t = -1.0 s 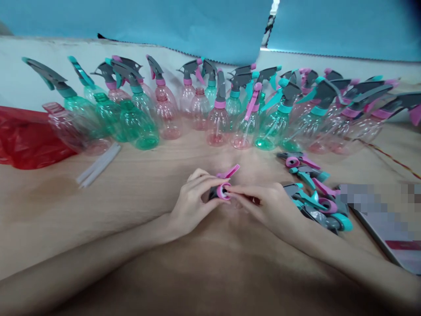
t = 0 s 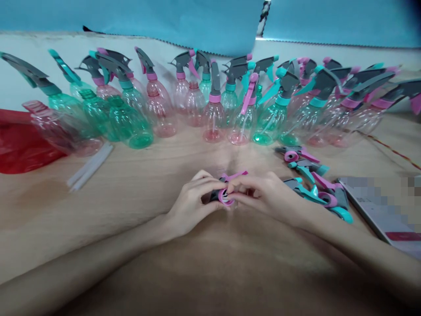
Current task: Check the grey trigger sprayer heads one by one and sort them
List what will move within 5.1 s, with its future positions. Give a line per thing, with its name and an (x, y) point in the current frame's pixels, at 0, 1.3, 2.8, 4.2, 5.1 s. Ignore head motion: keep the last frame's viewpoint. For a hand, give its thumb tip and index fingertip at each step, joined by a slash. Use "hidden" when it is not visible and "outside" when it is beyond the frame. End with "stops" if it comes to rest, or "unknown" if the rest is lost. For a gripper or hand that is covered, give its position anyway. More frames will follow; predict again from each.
grey sprayer head with pink collar and trigger: (222, 194) (222, 190) (215, 193) (294, 156) (272, 162)
grey sprayer head with teal collar and trigger: (294, 186) (294, 186) (294, 186) (297, 191) (247, 193)
left hand: (229, 204)/(232, 194) (227, 204)/(229, 187) (229, 204)/(230, 189) (284, 188)/(309, 185) (254, 207)/(257, 188)
right hand: (230, 198)/(228, 198) (232, 198)/(228, 200) (230, 200)/(225, 198) (360, 170)/(331, 158) (291, 176)/(282, 175)

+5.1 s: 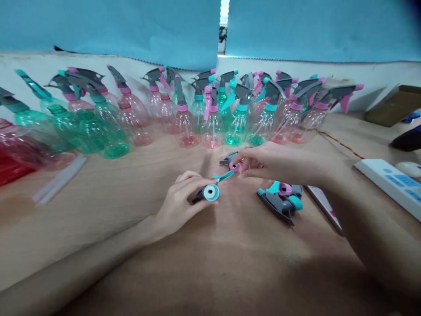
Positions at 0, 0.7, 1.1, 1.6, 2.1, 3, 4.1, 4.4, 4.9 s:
grey sprayer head with teal collar and trigger: (209, 190) (183, 195) (180, 189) (183, 188) stops
left hand: (217, 203)/(218, 186) (210, 207)/(199, 194) (203, 198)/(194, 190) (202, 199)/(195, 190) (205, 202)/(198, 194) (209, 211)/(203, 191) (211, 213)/(204, 193) stops
right hand: (245, 172)/(240, 173) (210, 201)/(204, 208) (197, 201)/(193, 199) (196, 203)/(197, 194) (199, 207)/(201, 203) (204, 200)/(201, 205) (207, 191)/(202, 189) (209, 203)/(199, 185) (209, 202)/(198, 182)

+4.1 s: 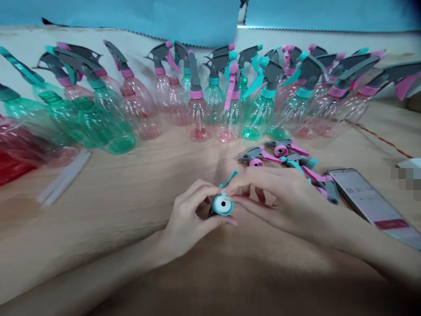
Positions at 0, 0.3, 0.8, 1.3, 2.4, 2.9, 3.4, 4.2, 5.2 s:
grey sprayer head with teal collar and trigger: (220, 204) (220, 203) (220, 205) (222, 205) (215, 200) (211, 201) (211, 199) (214, 198) (215, 202)
left hand: (237, 223)/(228, 199) (236, 222)/(229, 198) (237, 221)/(230, 201) (230, 215)/(231, 200) (229, 210)/(226, 197) (226, 207)/(220, 191) (226, 208)/(224, 190) (228, 209)/(227, 188) (228, 214)/(229, 189)
right hand: (237, 201)/(230, 198) (236, 213)/(224, 191) (236, 212)/(222, 188) (235, 210)/(221, 191) (226, 203)/(230, 195) (229, 203)/(238, 197) (226, 206)/(243, 209) (239, 195)/(246, 204) (256, 206)/(247, 217)

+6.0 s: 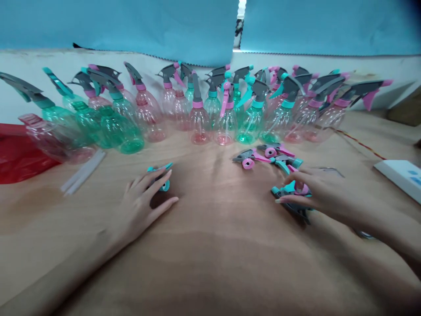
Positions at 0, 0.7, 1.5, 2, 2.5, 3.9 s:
grey sprayer head with teal collar and trigger: (295, 200) (295, 200) (223, 193) (216, 180) stops
left hand: (174, 197)/(172, 173) (245, 201)/(255, 195) (229, 208)/(225, 186) (220, 190)/(217, 180) (217, 189)/(221, 176) (215, 193)/(220, 179)
right hand: (281, 199)/(287, 188) (263, 272)/(267, 272) (263, 199)/(259, 197) (231, 187)/(228, 190) (223, 188)/(228, 181) (220, 193)/(217, 188)

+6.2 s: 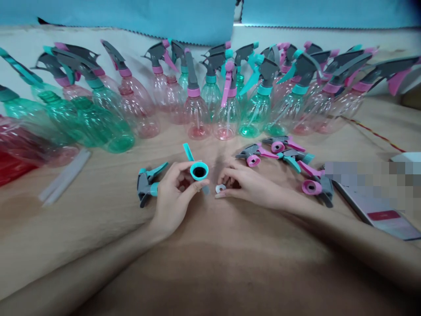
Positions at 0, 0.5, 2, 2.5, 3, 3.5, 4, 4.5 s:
grey sprayer head with teal collar and trigger: (199, 172) (200, 172) (227, 207) (225, 205) (226, 208) (222, 206) (229, 209) (221, 203)
left hand: (205, 183)/(199, 168) (206, 182)/(200, 169) (234, 219)/(229, 207) (233, 219)/(231, 204) (234, 221)/(235, 202) (229, 217)/(231, 199) (234, 222)/(232, 203) (225, 211)/(231, 189)
right hand: (218, 196)/(221, 190) (220, 189)/(214, 191) (213, 203)/(227, 201) (241, 213)/(228, 196) (243, 215)/(225, 190) (239, 208)/(225, 190) (236, 212)/(224, 189) (243, 207)/(231, 201)

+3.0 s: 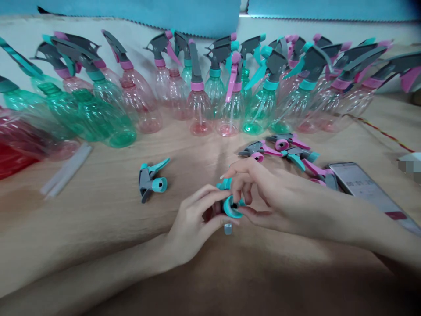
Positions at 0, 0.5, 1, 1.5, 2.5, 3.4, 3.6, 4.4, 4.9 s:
grey sprayer head with pink collar and trigger: (255, 151) (255, 151) (255, 151) (255, 151) (255, 151) (255, 151) (255, 151) (255, 160) (248, 185)
grey sprayer head with teal collar and trigger: (230, 205) (226, 202) (233, 206) (225, 199) (219, 196) (178, 183) (169, 179) (168, 173) (168, 173)
left hand: (237, 219)/(238, 199) (232, 215)/(234, 195) (237, 219)/(235, 200) (228, 208)/(234, 186) (224, 204)/(229, 187) (182, 185)/(187, 174) (171, 184)/(176, 165) (257, 171)/(261, 161) (258, 197)/(269, 180)
right hand: (247, 212)/(228, 187) (243, 205)/(229, 187) (239, 209)/(228, 186) (247, 204)/(235, 198) (240, 200)/(238, 198) (251, 178)/(242, 171) (291, 170)/(283, 163) (322, 211)/(289, 206) (274, 227)/(245, 195)

